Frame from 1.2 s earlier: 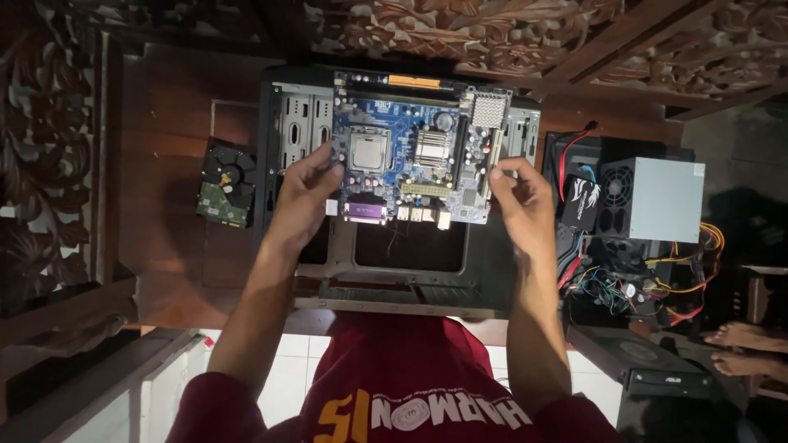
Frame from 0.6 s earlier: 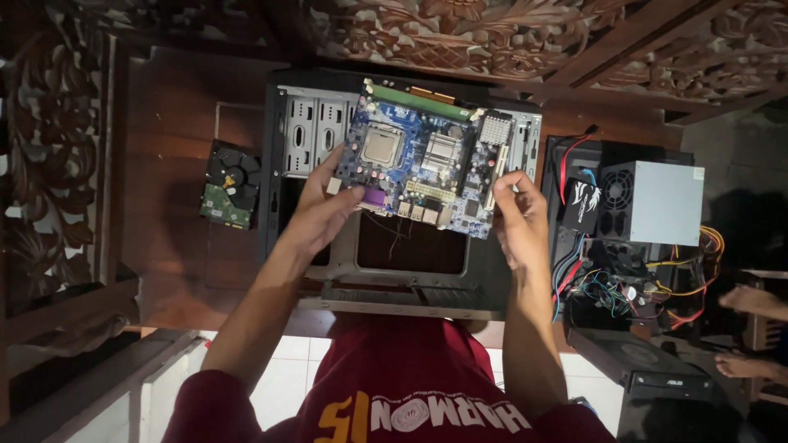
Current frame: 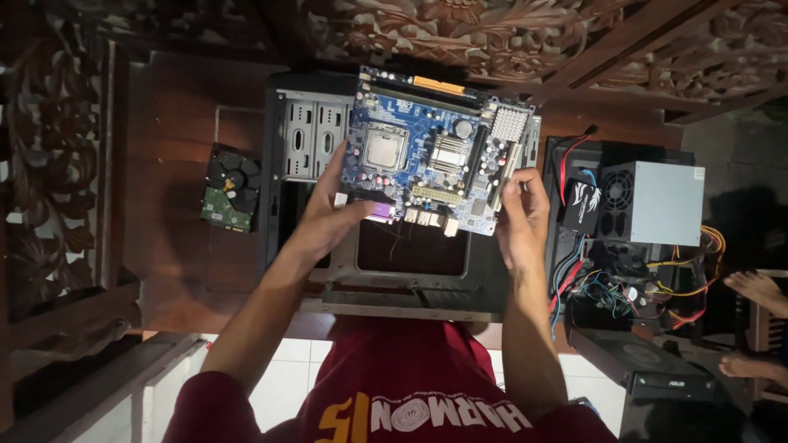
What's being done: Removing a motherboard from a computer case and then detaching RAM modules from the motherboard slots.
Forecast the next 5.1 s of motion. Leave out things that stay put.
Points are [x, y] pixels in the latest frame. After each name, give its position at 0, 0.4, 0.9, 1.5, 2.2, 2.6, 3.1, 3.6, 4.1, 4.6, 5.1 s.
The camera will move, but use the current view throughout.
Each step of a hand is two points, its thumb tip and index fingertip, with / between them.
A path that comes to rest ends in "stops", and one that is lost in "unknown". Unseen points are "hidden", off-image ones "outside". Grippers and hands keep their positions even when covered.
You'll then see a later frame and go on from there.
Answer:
blue motherboard: [433, 153] [408, 154] stops
left hand: [366, 206]/[346, 141] [369, 191]/[342, 146] [375, 196]/[333, 139] [384, 197]/[336, 141] [371, 192]/[329, 136] [424, 307]/[409, 303] [418, 274]/[399, 268] [394, 237]/[403, 230] [411, 237]/[408, 236] [422, 239]/[421, 231] [432, 290]/[456, 259]
right hand: [512, 186]/[505, 190] [462, 188]/[474, 182] [465, 181]/[481, 177] [467, 180]/[475, 178] [398, 280]/[415, 256] [400, 255]/[403, 239] [414, 241]/[410, 228] [425, 236]/[413, 223] [439, 235]/[437, 220] [430, 228]/[427, 228] [436, 217]/[436, 213]

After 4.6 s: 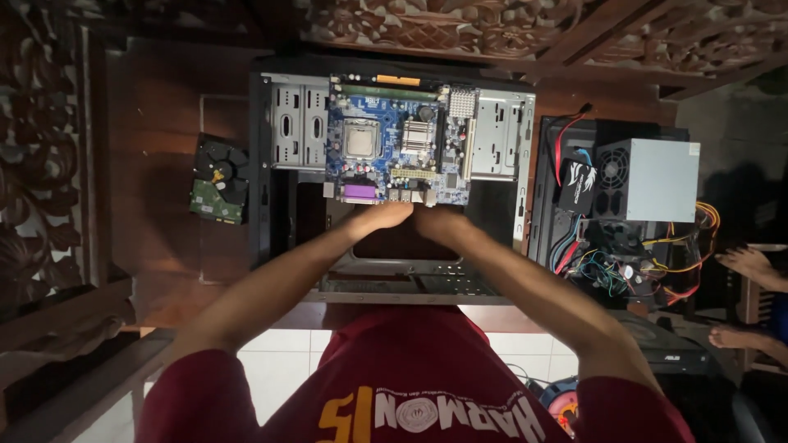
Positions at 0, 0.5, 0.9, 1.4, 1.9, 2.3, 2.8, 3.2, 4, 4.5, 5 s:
blue motherboard: [401, 140] [401, 140] [401, 140] [401, 142] [404, 142] [267, 183] [168, 264] [200, 283] [193, 257] [194, 250] [195, 249]
left hand: [418, 223]/[417, 216] [430, 271]/[454, 238] [414, 141]/[337, 81] [379, 139]/[322, 109] [370, 138]/[324, 102] [238, 196]/[199, 156] [155, 284]/[149, 285] [176, 302]/[175, 309] [169, 273]/[150, 281] [186, 275]/[164, 280] [175, 277]/[135, 301]
right hand: [426, 213]/[423, 212] [432, 201]/[431, 197] [437, 207]/[436, 201] [413, 239]/[423, 223] [453, 193]/[466, 190] [394, 241]/[392, 214] [390, 230]/[375, 205] [504, 201]/[494, 181] [532, 240]/[517, 231] [653, 202]/[713, 206] [659, 188]/[669, 211]

